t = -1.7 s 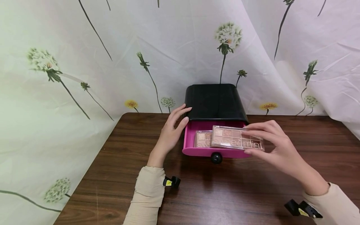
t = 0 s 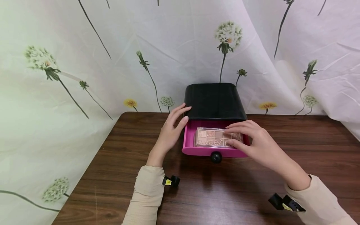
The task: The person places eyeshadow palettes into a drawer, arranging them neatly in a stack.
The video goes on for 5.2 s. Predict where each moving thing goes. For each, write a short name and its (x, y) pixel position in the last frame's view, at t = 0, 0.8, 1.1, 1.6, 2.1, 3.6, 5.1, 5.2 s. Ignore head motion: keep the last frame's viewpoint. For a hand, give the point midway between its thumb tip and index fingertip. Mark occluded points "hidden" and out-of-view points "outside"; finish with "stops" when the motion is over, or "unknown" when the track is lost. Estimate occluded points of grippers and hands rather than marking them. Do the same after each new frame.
clear-cased eyeshadow palette: (219, 137) (219, 138) (219, 138) (219, 138) (219, 138) (219, 130) (218, 124) (218, 124)
pink drawer with black knob: (217, 149) (217, 149) (217, 149) (217, 149) (217, 149) (217, 142) (216, 133) (216, 132)
right hand: (219, 138) (228, 147) (222, 160) (212, 163) (209, 160) (210, 150) (209, 141) (209, 140)

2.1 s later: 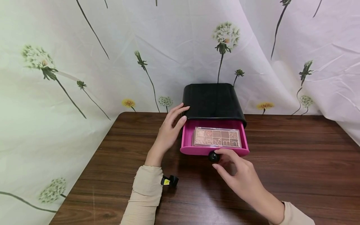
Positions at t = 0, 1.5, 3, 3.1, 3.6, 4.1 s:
clear-cased eyeshadow palette: (218, 137) (217, 130) (216, 124) (215, 124) (216, 122) hidden
pink drawer with black knob: (215, 149) (215, 142) (214, 133) (214, 132) (213, 130) (213, 127)
right hand: (207, 160) (208, 149) (207, 140) (207, 139) (206, 137) (206, 134)

